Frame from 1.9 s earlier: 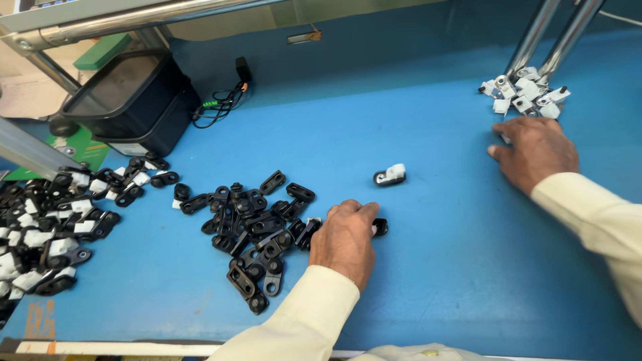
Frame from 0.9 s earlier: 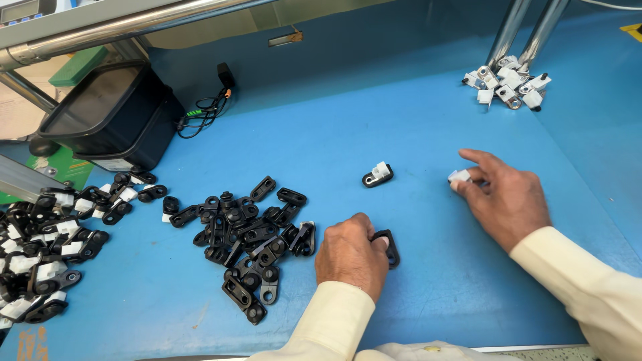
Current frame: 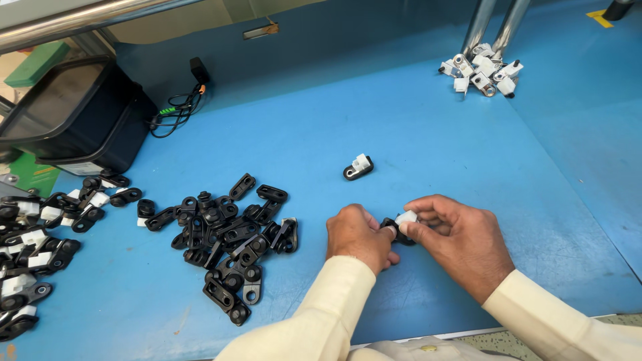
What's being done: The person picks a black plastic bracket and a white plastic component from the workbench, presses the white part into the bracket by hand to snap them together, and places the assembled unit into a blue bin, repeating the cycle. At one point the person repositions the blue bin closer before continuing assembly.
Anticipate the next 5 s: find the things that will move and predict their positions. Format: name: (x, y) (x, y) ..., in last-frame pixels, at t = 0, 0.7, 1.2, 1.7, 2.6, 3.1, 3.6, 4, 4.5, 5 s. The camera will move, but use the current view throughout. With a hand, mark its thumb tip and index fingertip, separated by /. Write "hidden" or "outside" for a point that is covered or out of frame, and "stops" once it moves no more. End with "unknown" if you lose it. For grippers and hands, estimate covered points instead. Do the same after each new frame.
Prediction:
black plastic bracket: (397, 232) (402, 238) (401, 238) (389, 225) (396, 235) (391, 228) (368, 237) (374, 249) (364, 250) (345, 263)
white plastic component with metal tab: (406, 220) (402, 221) (399, 228) (396, 216) (392, 215) (391, 223) (370, 232) (373, 245) (368, 249) (347, 259)
assembled black and white bracket unit: (358, 167) (358, 167) (358, 167) (358, 167) (358, 167) (358, 167) (358, 167) (358, 167) (351, 192) (343, 219)
left hand: (391, 228)/(377, 232) (385, 234)/(382, 233) (381, 222)/(379, 229) (414, 233)/(390, 249) (392, 231)/(390, 248) (398, 236)/(395, 245) (381, 242)/(377, 251) (383, 256)/(381, 260) (374, 265)/(369, 270) (356, 273)/(353, 279)
right hand: (406, 228)/(408, 211) (403, 230)/(402, 209) (402, 238)/(396, 218) (400, 218)/(397, 209) (388, 218)/(390, 208) (386, 216)/(392, 219) (386, 211)/(392, 231) (377, 233)/(387, 250) (381, 231)/(388, 222) (347, 230)/(343, 202)

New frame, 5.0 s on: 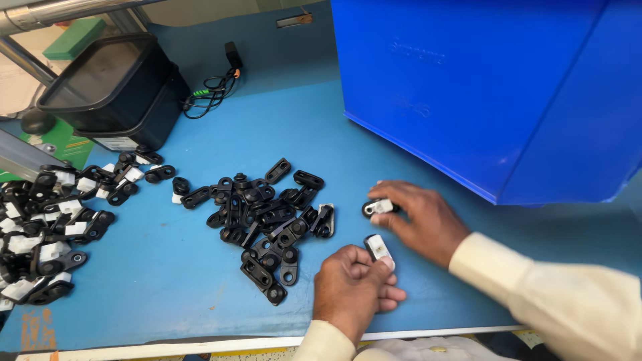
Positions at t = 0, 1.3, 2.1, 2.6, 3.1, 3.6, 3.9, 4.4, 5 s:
black plastic bracket: (376, 252) (385, 250) (406, 264) (414, 266) (428, 264) (442, 245) (437, 244) (437, 244) (431, 244)
white plastic component with metal tab: (379, 248) (389, 246) (406, 251) (413, 253) (427, 246) (457, 224) (454, 228) (449, 229) (440, 234)
assembled black and white bracket unit: (379, 208) (387, 218) stops
left hand: (387, 262)/(383, 268) (405, 258)/(391, 268) (404, 263)/(398, 245) (407, 264)/(404, 242) (419, 260)/(412, 239) (430, 243)/(425, 228) (431, 241)/(415, 218) (429, 242)/(415, 242) (424, 239)/(418, 243)
right hand: (379, 220)/(376, 192) (398, 251)/(400, 245) (406, 250)/(401, 246) (418, 249)/(403, 240) (431, 248)/(417, 238) (463, 236)/(458, 204) (452, 236)/(454, 222) (450, 241)/(448, 217) (440, 244)/(439, 224)

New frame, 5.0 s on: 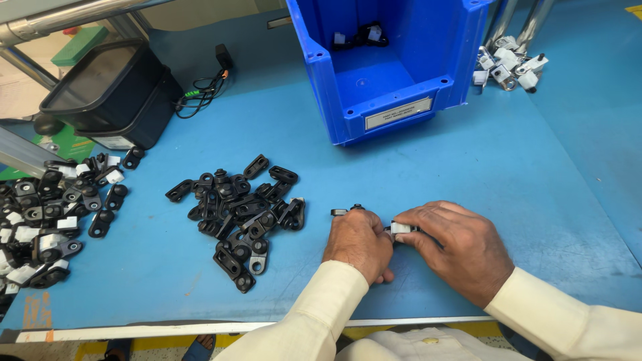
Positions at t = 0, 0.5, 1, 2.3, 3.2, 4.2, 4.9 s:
black plastic bracket: (397, 239) (396, 239) hidden (404, 236) (401, 238) (396, 228) (403, 224)
white plastic component with metal tab: (401, 229) (400, 229) (400, 233) (398, 213) (402, 219) (391, 220) (398, 222)
left hand: (390, 233)/(385, 238) (385, 229)/(388, 237) (383, 230)/(383, 233) (393, 226)/(394, 239) (392, 224)/(394, 239) (400, 236)/(385, 214) (409, 236)/(394, 213)
right hand: (401, 238)/(400, 219) (407, 239)/(401, 222) (408, 237)/(398, 222) (397, 221)/(397, 208) (402, 223)/(402, 215) (406, 214)/(406, 220) (414, 221)/(411, 233)

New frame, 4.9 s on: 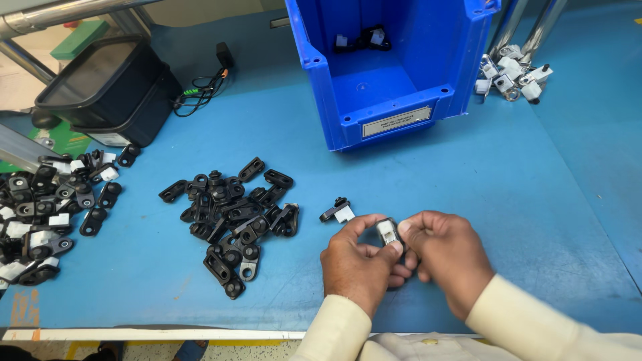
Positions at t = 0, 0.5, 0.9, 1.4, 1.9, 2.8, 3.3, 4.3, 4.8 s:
black plastic bracket: (392, 234) (382, 226) (377, 223) (385, 230) (394, 226) (399, 222) (392, 226) (376, 22) (380, 33)
white plastic component with metal tab: (387, 232) (377, 224) (373, 224) (381, 229) (398, 224) (404, 220) (390, 221) (365, 31) (373, 36)
assembled black and white bracket unit: (338, 212) (338, 212) (338, 212) (338, 212) (338, 212) (338, 212) (338, 212) (351, 209) (382, 42)
left hand: (396, 246)/(383, 222) (390, 233)/(376, 216) (387, 228)/(367, 215) (401, 232)/(376, 227) (404, 226)/(405, 235) (402, 224)/(410, 231) (385, 223)/(395, 234) (355, 226)/(343, 196) (368, 238)/(340, 187)
right hand: (403, 230)/(400, 242) (398, 229)/(395, 240) (400, 223)/(393, 240) (403, 220)/(400, 228) (418, 216)/(411, 227) (417, 212)/(409, 231) (404, 225)/(401, 235) (413, 78)/(408, 78) (377, 145)/(380, 135)

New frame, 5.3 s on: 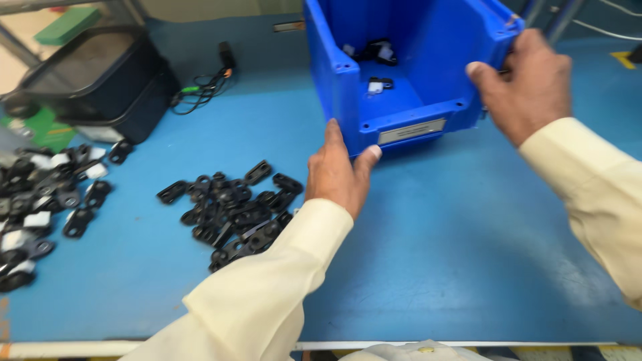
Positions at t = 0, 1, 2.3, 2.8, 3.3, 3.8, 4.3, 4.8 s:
blue plastic bin: (403, 72) (405, 37) (406, 53) stops
black plastic bracket: hidden hidden (263, 224) (313, 210) (350, 235) (377, 223) (379, 249) (414, 241)
black plastic bracket: hidden hidden hidden (481, 199) (399, 178) stops
white plastic component with metal tab: hidden hidden hidden hidden (486, 192) (479, 194) (460, 207) (441, 220)
left hand: (371, 149)/(329, 121) (365, 89)/(349, 94) (268, 236)/(260, 216) (310, 220)/(303, 222) (349, 234)/(347, 238) (372, 237)/(376, 220) (380, 235)/(364, 219) (403, 232)/(393, 236)
right hand: (471, 61)/(497, 42) (456, 30)/(482, 19) (486, 182)/(469, 169) (463, 201)/(463, 175) (404, 180)/(406, 173) (471, 193)/(472, 183) (461, 218)/(466, 196) (438, 225)/(437, 211)

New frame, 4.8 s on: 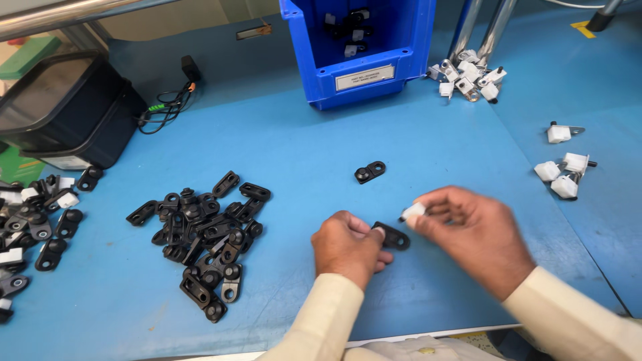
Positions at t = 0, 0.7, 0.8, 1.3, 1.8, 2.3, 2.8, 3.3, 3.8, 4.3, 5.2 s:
white plastic component with metal tab: (413, 214) (402, 220) (401, 224) (405, 218) (397, 223) (394, 226) (391, 225) (389, 216) (391, 214) (392, 222) (389, 217)
left hand: (380, 229)/(370, 234) (387, 228)/(378, 227) (387, 230)/(378, 228) (389, 229)/(376, 228) (385, 235)/(379, 240) (378, 229)/(383, 242) (375, 232)/(376, 235) (403, 227)/(382, 246) (384, 226)/(384, 238) (378, 221)/(380, 230) (393, 227)/(394, 245)
right hand: (412, 218)/(410, 204) (406, 230)/(403, 203) (402, 233)/(399, 212) (408, 230)/(411, 207) (396, 235)/(395, 211) (396, 235)/(395, 220) (388, 235)/(389, 215) (395, 222)/(385, 211) (392, 214)/(383, 207) (393, 228)/(383, 213) (390, 222)/(377, 210)

